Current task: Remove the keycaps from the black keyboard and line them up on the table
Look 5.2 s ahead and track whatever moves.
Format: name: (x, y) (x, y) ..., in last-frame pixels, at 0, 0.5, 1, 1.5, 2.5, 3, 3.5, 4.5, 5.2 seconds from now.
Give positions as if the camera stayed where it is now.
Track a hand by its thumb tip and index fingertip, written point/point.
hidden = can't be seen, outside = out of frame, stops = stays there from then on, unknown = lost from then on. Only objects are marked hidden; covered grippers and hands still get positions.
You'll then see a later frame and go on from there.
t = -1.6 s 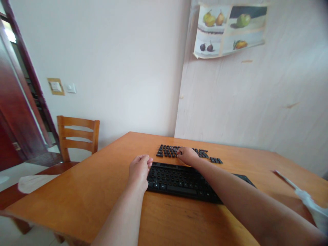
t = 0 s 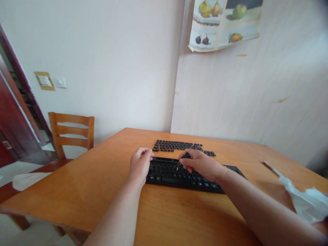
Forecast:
wire keycap puller with black handle: (187, 156) (180, 165) (182, 163) (190, 157) (181, 164) (179, 165) (181, 161) (180, 145) (180, 146)
black keycap: hidden (177, 177) (177, 177) (181, 170) (169, 161) (170, 161) (174, 162) (177, 150) (177, 150)
left hand: (152, 151)/(152, 152) (155, 152)/(155, 154) (163, 157)/(163, 160) (164, 160)/(163, 163) (170, 162)/(167, 159) (170, 162)/(168, 158) (160, 154)/(159, 154) (144, 151)/(143, 153) (144, 151)/(143, 153)
right hand: (180, 161)/(180, 160) (175, 170)/(176, 172) (174, 164)/(177, 169) (181, 156)/(183, 164) (176, 162)/(173, 163) (174, 165)/(170, 161) (176, 163)/(174, 160) (179, 152)/(178, 150) (179, 152)/(178, 151)

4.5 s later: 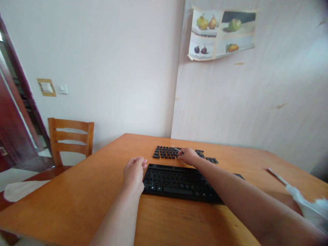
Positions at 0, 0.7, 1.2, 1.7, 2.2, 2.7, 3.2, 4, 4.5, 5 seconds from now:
wire keycap puller with black handle: (181, 152) (181, 152) (181, 152) (192, 153) (192, 170) (189, 173) (190, 172) (196, 168) (189, 178) (187, 178)
black keycap: hidden hidden hidden hidden hidden (184, 187) (184, 187) (186, 179) (175, 172) (176, 170)
left hand: (144, 158)/(144, 160) (145, 158)/(144, 160) (145, 158)/(144, 160) (147, 157)/(147, 158) (162, 160)/(161, 163) (168, 166)/(167, 169) (172, 171)/(171, 174) (172, 171)/(173, 173) (176, 175)/(174, 170) (176, 175)/(174, 170)
right hand: (180, 158)/(179, 157) (180, 159)/(179, 158) (180, 158)/(179, 158) (189, 146)/(186, 156) (186, 175)/(186, 176) (184, 180)/(184, 183) (183, 174)/(185, 179) (189, 166)/(189, 170) (182, 177)/(179, 176) (184, 175)/(179, 173)

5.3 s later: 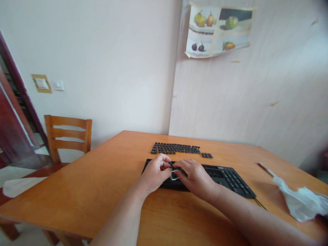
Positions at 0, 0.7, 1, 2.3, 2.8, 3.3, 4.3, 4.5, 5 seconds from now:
wire keycap puller with black handle: (179, 173) (190, 149) (186, 149) (183, 149) (195, 144) (200, 159) (190, 167) (190, 166) (200, 162)
black keycap: (172, 165) (184, 153) (182, 154) (177, 153) stops
black keycap: hidden hidden hidden hidden hidden hidden (185, 179) (185, 179) (189, 172)
left hand: (174, 171)/(171, 163) (158, 155)/(156, 154) (149, 153)/(148, 153) (149, 152)/(147, 154) (148, 151)/(146, 153) (148, 141)/(146, 141) (171, 148)/(169, 150) (176, 151)/(175, 154) (180, 155)/(179, 159)
right hand: (176, 172)/(173, 169) (186, 155)/(186, 155) (184, 155)/(183, 154) (179, 154)/(179, 154) (191, 141)/(188, 148) (194, 161)/(193, 161) (184, 171)/(185, 175) (185, 169)/(186, 174) (194, 160)/(194, 167)

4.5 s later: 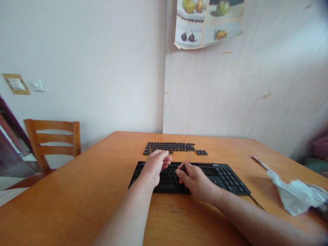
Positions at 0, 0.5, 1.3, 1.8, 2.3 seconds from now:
wire keycap puller with black handle: (183, 167) (193, 162) (197, 162) (186, 162) (185, 158)
black keycap: (178, 181) (182, 173) (177, 163) stops
left hand: (169, 152)/(168, 155) (172, 156)/(172, 160) (177, 163)/(175, 159) (180, 164)/(177, 159) (174, 158)/(172, 156)
right hand: (178, 171)/(179, 176) (187, 161)/(187, 167) (191, 161)/(188, 163) (182, 168)/(181, 167) (182, 163)/(182, 163)

